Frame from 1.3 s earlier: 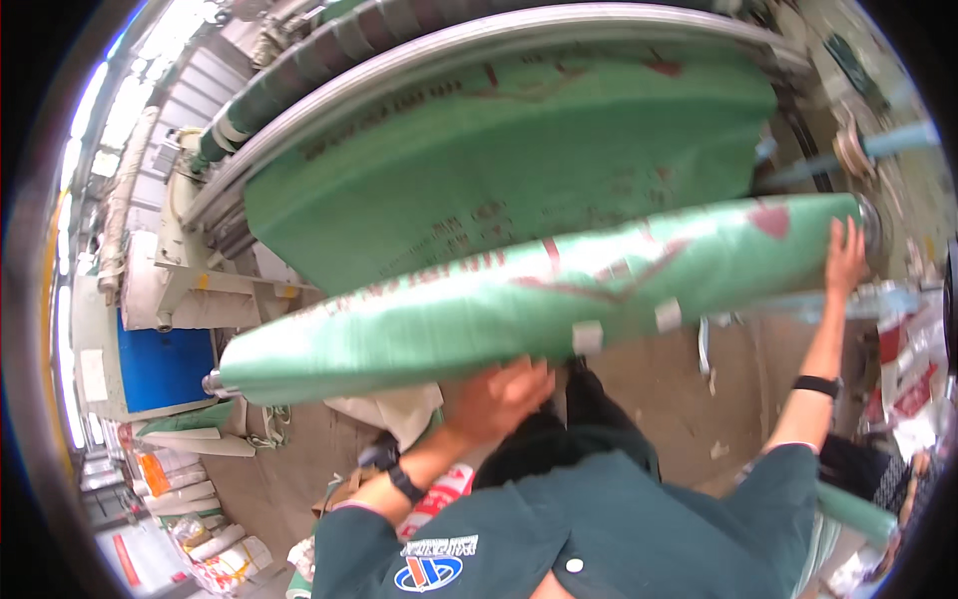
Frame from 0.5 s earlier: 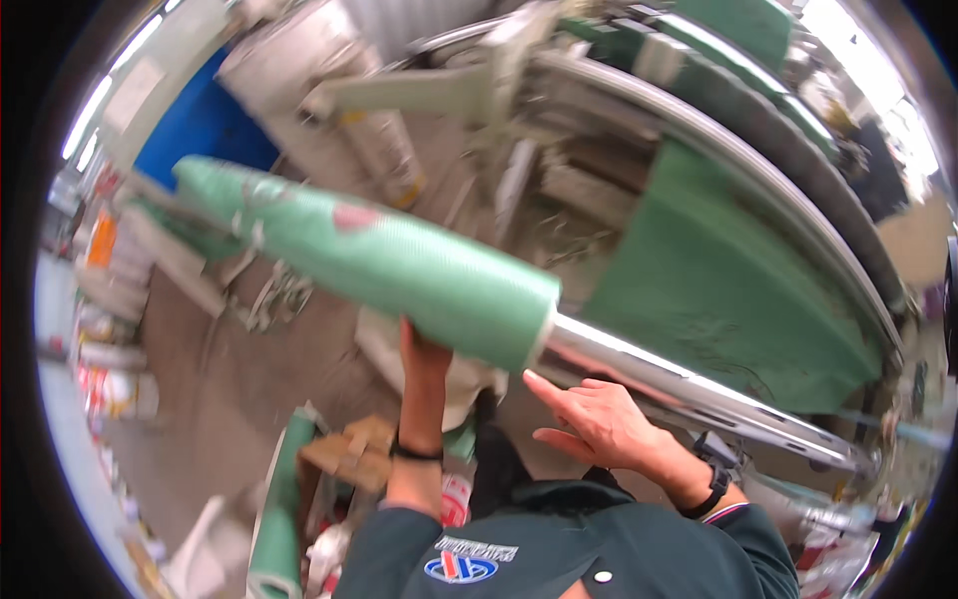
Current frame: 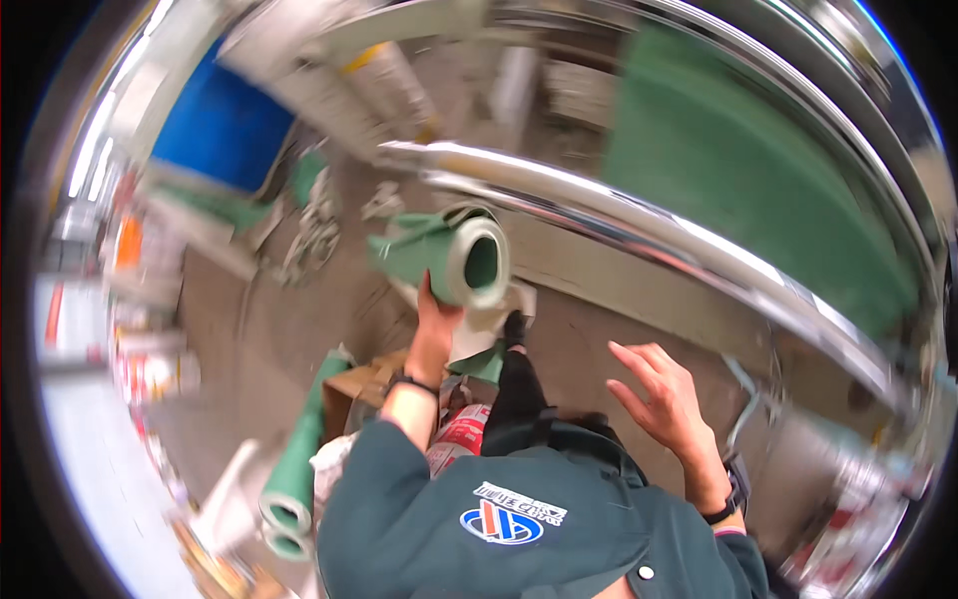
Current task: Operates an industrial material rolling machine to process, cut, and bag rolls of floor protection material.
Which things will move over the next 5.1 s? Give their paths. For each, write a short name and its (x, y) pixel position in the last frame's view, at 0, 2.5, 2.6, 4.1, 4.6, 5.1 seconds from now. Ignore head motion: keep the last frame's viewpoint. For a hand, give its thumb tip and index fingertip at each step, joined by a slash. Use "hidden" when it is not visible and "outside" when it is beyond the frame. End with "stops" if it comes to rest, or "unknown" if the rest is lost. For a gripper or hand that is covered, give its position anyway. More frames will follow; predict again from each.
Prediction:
green roll of floor protection material: (442, 258) hidden hidden (855, 571) stops
green printed sheet with white backing: (748, 180) (775, 262) (775, 264) (831, 255) (830, 257) (813, 245)
left hand: (436, 274)/(452, 264) (638, 371)/(648, 343) (625, 373)/(634, 344) (851, 384)/(856, 347) (855, 380)/(862, 347) (862, 370)/(854, 348)
right hand: (615, 389)/(622, 346) (849, 480)/(844, 475) (850, 479)/(846, 474) unknown

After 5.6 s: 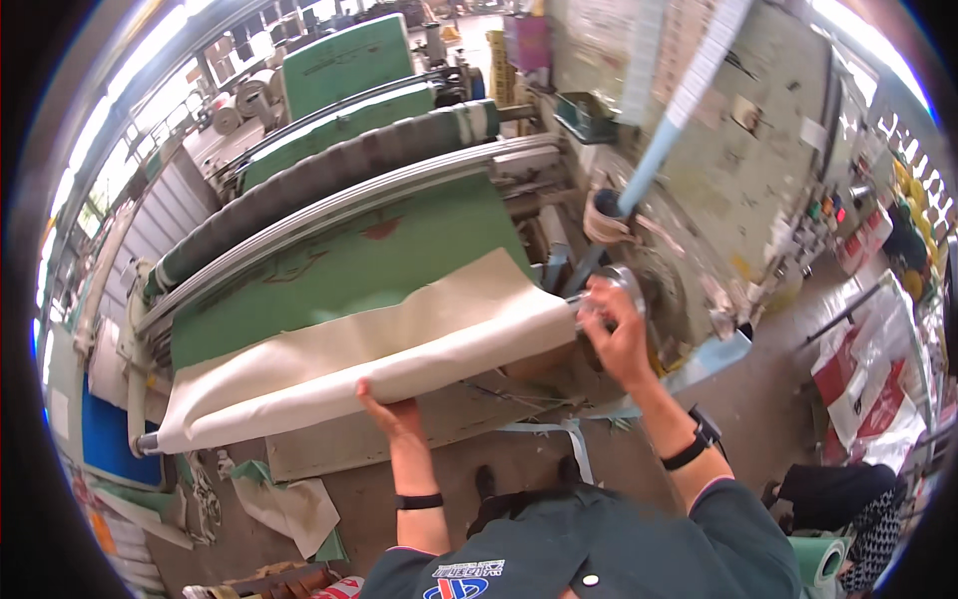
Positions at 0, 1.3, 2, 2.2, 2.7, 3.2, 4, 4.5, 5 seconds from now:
light blue label backing strip: (711, 359) (711, 359) (711, 359) (711, 359) (706, 367) (715, 359) (708, 359) (688, 375) (688, 375)
small white label sticker: hidden hidden hidden hidden (741, 390) (723, 408) (718, 407) (737, 250) (725, 246)
left hand: (361, 380)/(374, 364) (359, 371)/(375, 368) (442, 318)/(419, 305) (427, 272)/(414, 255) (685, 373)/(690, 352) (711, 377)/(705, 384) (701, 380)/(693, 381) (534, 491)/(520, 479) (494, 537)/(491, 531)
right hand: (584, 315)/(587, 294) (626, 215)/(630, 208) (561, 402)/(555, 383) (622, 399)/(619, 394) (749, 392)/(721, 379) (711, 413)/(725, 393) (719, 419)/(727, 414) (716, 289)/(733, 255) (720, 259)/(725, 245)

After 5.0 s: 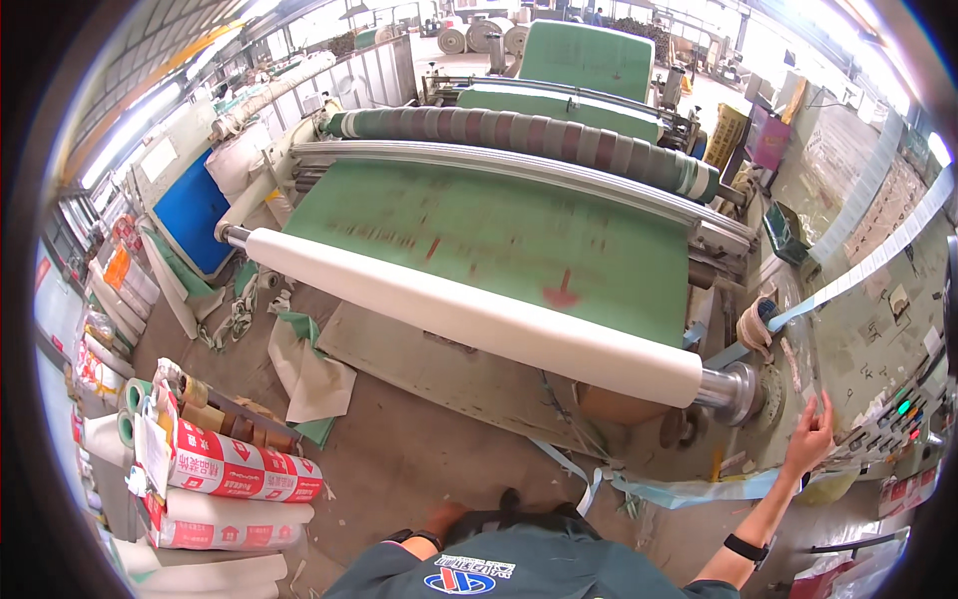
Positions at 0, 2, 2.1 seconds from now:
small white label sticker: (825, 392) (805, 384) (803, 384)
left hand: (468, 521)/(468, 514) (450, 322)/(434, 293) (468, 324)/(453, 293)

